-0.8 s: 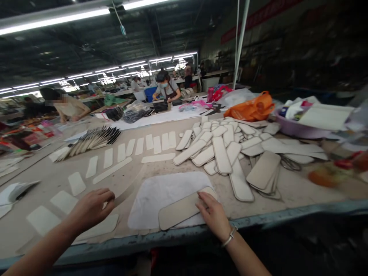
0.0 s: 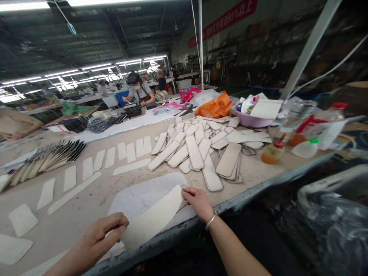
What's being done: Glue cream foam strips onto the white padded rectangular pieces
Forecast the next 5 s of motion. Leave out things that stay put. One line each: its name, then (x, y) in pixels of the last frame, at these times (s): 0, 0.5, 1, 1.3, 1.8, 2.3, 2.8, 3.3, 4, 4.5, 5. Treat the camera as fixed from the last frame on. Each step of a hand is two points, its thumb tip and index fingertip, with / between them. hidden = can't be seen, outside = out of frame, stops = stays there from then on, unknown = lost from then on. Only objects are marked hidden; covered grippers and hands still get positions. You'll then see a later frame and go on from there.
cream foam strip: (154, 219) (163, 212) (164, 210) (165, 209) (165, 208) (165, 208) (163, 209) stops
left hand: (125, 228)/(124, 236) (137, 220)/(136, 227) (138, 218)/(140, 221) (138, 223)/(138, 221) (139, 221)/(138, 218) (137, 223)/(136, 217) (137, 221)/(137, 218) (138, 220)/(135, 217) (138, 220)/(138, 218) (138, 221)/(143, 219) (139, 222)/(143, 220)
right hand: (182, 192)/(181, 194) (190, 190)/(189, 187) (190, 191)/(189, 191) (189, 191)/(190, 190) (190, 191)/(190, 190) (189, 192)/(189, 191) (190, 191)/(189, 191) (190, 191)/(189, 190) (191, 191)/(188, 193) (180, 195)/(179, 186) (149, 227)/(148, 202)

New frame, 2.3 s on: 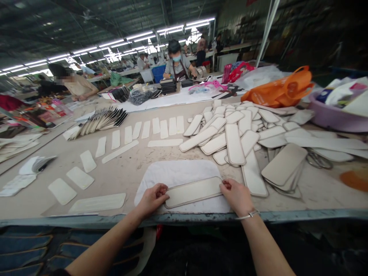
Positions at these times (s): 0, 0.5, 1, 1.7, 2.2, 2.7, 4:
cream foam strip: (194, 192) (191, 192) (190, 192) (192, 192) (214, 140) stops
left hand: (167, 196)/(166, 190) (167, 194)/(166, 191) (167, 194)/(165, 190) (168, 194)/(167, 191) (168, 195)/(171, 194) (168, 195)/(171, 194) (172, 202)/(177, 189)
right hand: (223, 185)/(221, 184) (224, 185)/(222, 184) (224, 185)/(221, 183) (224, 185)/(220, 186) (215, 186)/(215, 177) (181, 206)/(183, 182) (202, 192)/(211, 175)

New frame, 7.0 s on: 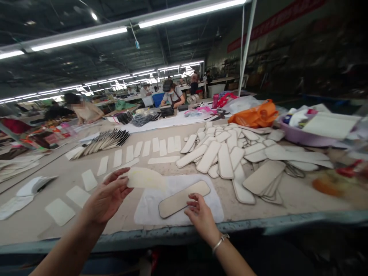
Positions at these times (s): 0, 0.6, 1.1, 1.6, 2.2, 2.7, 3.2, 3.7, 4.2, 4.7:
cream foam strip: (146, 179) (172, 185) (170, 183) (182, 179) (184, 195) stops
left hand: (129, 180)/(128, 170) (144, 187)/(144, 178) (140, 195)/(140, 187) (157, 197)/(156, 195) (160, 202)/(160, 206) (160, 206)/(162, 207) (164, 206)/(162, 210) (165, 205)/(162, 209) (164, 204)/(162, 209) (163, 204)/(159, 202)
right hand: (188, 210)/(191, 197) (198, 208)/(199, 199) (201, 200)/(200, 199) (210, 195)/(209, 191) (209, 185)/(209, 185) (209, 185)/(209, 186) stops

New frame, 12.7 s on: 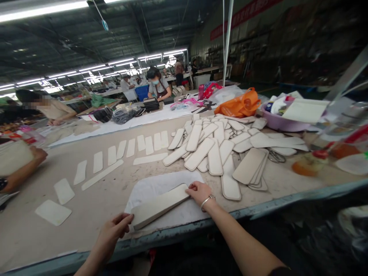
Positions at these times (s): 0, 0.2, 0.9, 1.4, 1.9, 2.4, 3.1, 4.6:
left hand: (134, 215)/(132, 221) (137, 215)/(134, 224) (137, 218)/(135, 224) (136, 224)/(131, 223) (133, 233)/(140, 226) (133, 232)/(139, 227) (133, 233)/(139, 228) (177, 217)/(172, 197)
right hand: (187, 190)/(189, 189) (185, 190)/(188, 190) (185, 191)/(188, 192) (185, 192)/(189, 192) (185, 192)/(188, 192) (185, 191)/(188, 192) (185, 190)/(189, 192) (177, 204)/(174, 191)

